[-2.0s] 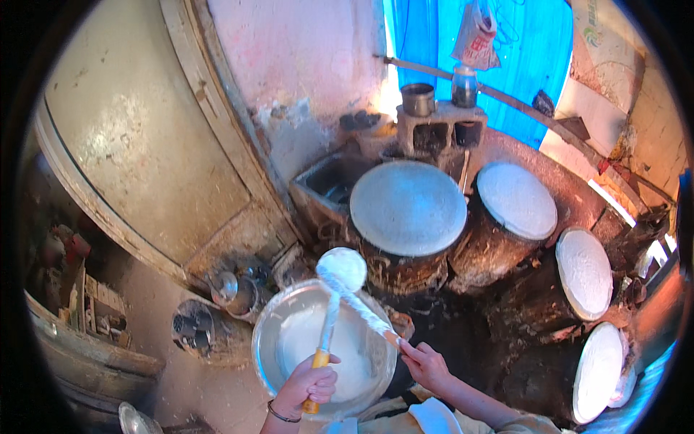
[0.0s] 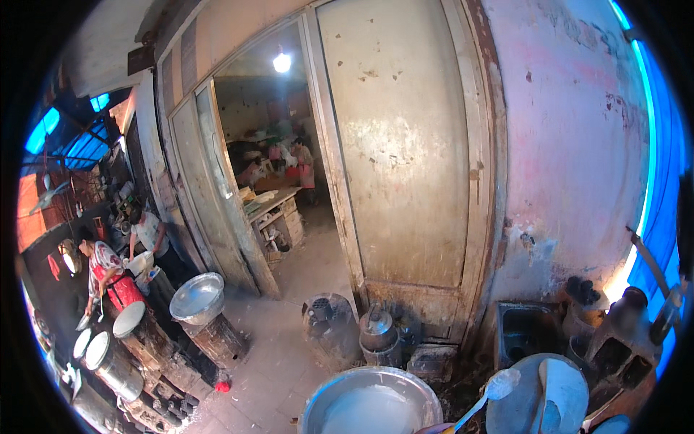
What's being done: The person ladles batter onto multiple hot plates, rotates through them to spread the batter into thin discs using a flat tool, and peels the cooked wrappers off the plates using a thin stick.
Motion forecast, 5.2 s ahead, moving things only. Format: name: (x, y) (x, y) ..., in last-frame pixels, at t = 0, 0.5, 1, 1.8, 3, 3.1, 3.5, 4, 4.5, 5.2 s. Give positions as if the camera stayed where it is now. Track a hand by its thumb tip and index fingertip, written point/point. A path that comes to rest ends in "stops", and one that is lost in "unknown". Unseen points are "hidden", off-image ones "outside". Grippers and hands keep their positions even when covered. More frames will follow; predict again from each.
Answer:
metal ladle with yellow handle: (475, 409) (444, 392) (447, 382) (445, 380) (445, 399) (445, 399) (408, 404) (386, 402) (409, 408) (432, 404)
long flat wooden spreading stick: (543, 401) (564, 411) (545, 417) (539, 414) outside (559, 423) (495, 417) outside outside outside
left hand: (456, 433)/(463, 427) (421, 431)/(427, 424) (423, 430)/(428, 419) (423, 431)/(432, 419) outside/(433, 431) outside/(432, 430) outside/(396, 430) outside/(380, 428) outside outside/(416, 433)
right hand: outside outside outside outside outside outside outside/(482, 430) outside outside outside

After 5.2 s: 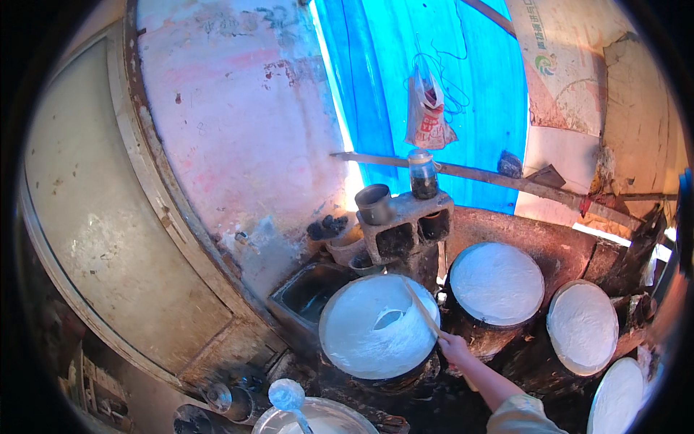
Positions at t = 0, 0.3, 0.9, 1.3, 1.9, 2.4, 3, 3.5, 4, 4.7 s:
metal ladle with yellow handle: (299, 416) (309, 412) (317, 414) (323, 397) (377, 363) (353, 370) (335, 381) (299, 411) (311, 417) (496, 375)
long flat wooden spreading stick: (438, 332) (423, 354) (405, 346) (423, 341) (406, 368) (380, 364) (399, 337) (392, 360) (388, 401) (557, 407)
left hand: outside outside outside outside/(332, 430) (406, 381)/(397, 381) (364, 392)/(366, 391) (339, 406)/(344, 404) outside outside (476, 408)/(483, 407)
right hand: (444, 342)/(443, 335) (418, 360)/(417, 357) (412, 353)/(410, 353) (434, 348)/(434, 350) (419, 388)/(417, 388) (394, 377)/(392, 381) (419, 344)/(412, 339) (403, 365)/(402, 360) (407, 424)/(406, 416) (546, 422)/(547, 417)

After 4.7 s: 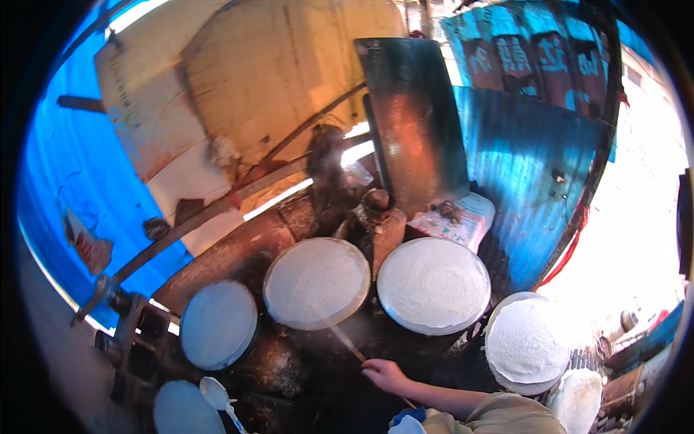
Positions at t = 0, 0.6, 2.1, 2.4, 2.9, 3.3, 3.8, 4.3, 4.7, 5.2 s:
metal ladle with yellow handle: (232, 414) (356, 342) (395, 386) (378, 381) (432, 350) (502, 333) (467, 347) outside outside outside
long flat wooden spreading stick: (360, 356) (481, 343) (497, 376) (537, 313) (625, 395) outside outside (547, 356) (528, 352) (529, 358)
thin round cooked wrapper: (528, 340) (528, 340) (537, 333) (540, 316) (620, 345) (581, 402) (574, 400) stops
left hand: outside (356, 381)/(362, 376) (406, 408)/(411, 403) (392, 408)/(397, 403) (424, 382)/(432, 382) (488, 362)/(495, 362) (483, 387)/(480, 382) outside outside outside
right hand: (365, 373)/(363, 368) (474, 363)/(476, 369) (520, 370)/(520, 370) (561, 324)/(560, 326) (618, 388)/(617, 389) outside outside (546, 361)/(544, 357) (538, 363)/(532, 363) (539, 365)/(531, 365)

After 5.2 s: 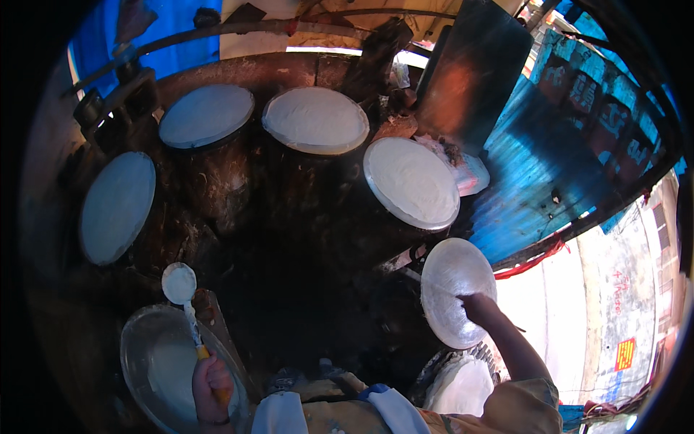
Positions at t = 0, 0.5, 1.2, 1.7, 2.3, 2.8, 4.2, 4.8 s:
metal ladle with yellow handle: (194, 328) (211, 353) (207, 378) (230, 385) (140, 408) (151, 423) (481, 296) (457, 261)
long flat wooden spreading stick: (458, 297) (437, 293) (210, 333) (234, 360) (183, 369) (170, 364) (462, 340) (453, 324)
left hand: (207, 358)/(208, 352) (229, 376)/(228, 387) (218, 400)/(218, 401) (244, 386)/(244, 392) outside/(180, 429) outside (457, 308)/(466, 299) (432, 279)/(440, 266)
right hand: (463, 310)/(455, 305) (447, 312)/(439, 308) (223, 335)/(218, 331) (237, 359)/(239, 357) (222, 372)/(207, 368) (209, 371)/(190, 365) (445, 356)/(448, 352) (444, 329)/(447, 327)

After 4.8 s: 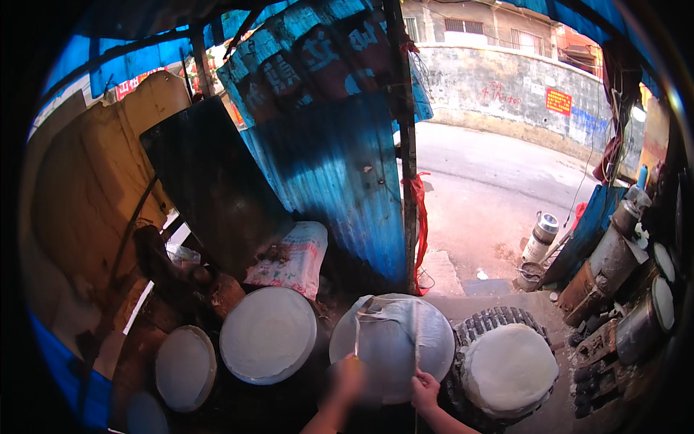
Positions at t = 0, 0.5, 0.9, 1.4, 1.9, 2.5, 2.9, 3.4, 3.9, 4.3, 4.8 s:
metal ladle with yellow handle: (357, 334) (326, 386) (314, 392) (287, 384) (260, 400) (263, 389) (266, 399) (289, 410) outside outside outside
long flat wooden spreading stick: (418, 363) (398, 351) (421, 350) (415, 340) (416, 358) (412, 331) (413, 329) (424, 350) (342, 404) (428, 395) (445, 376)
left hand: (359, 369)/(353, 352) (336, 426)/(328, 411) (336, 433)/(335, 422) (311, 426)/(312, 414) outside/(295, 429) (301, 428)/(294, 414) outside/(301, 425) outside outside outside outside
right hand: (416, 376)/(418, 370) (413, 367)/(412, 362) (432, 360)/(431, 357) (435, 350)/(433, 348) (441, 359)/(436, 358) (430, 345)/(427, 342) (430, 340)/(427, 339) (448, 354)/(444, 351) (347, 413)/(345, 412) (423, 405)/(423, 409) (442, 396)/(442, 398)

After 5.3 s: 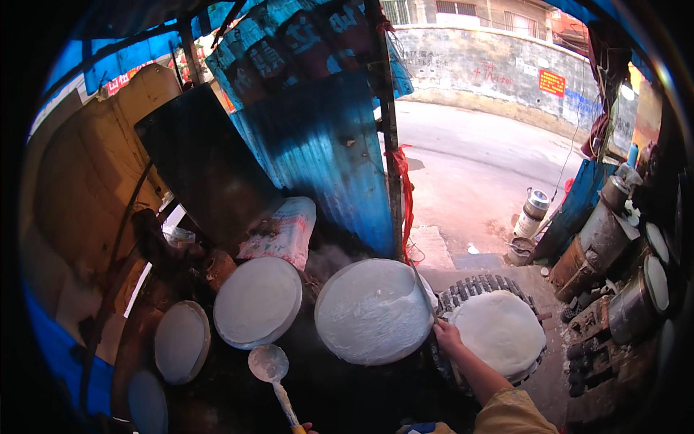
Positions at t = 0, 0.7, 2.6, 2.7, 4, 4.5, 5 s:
metal ladle with yellow handle: (284, 400) (303, 399) (325, 346) (323, 345) (269, 406) (177, 415) (200, 427)
long flat wooden spreading stick: (433, 312) (403, 347) (391, 326) (401, 327) (452, 306) (361, 363) (243, 350)
left hand: outside/(310, 427) outside/(326, 426) (340, 370)/(342, 365) (339, 371)/(341, 366) (285, 432)/(290, 423) (202, 427)/(200, 421) outside
right hand: (436, 327)/(434, 320) (403, 356)/(404, 347) (399, 339)/(393, 332) (404, 333)/(399, 327) (453, 314)/(455, 309) (375, 383)/(373, 374) (259, 353)/(256, 346)

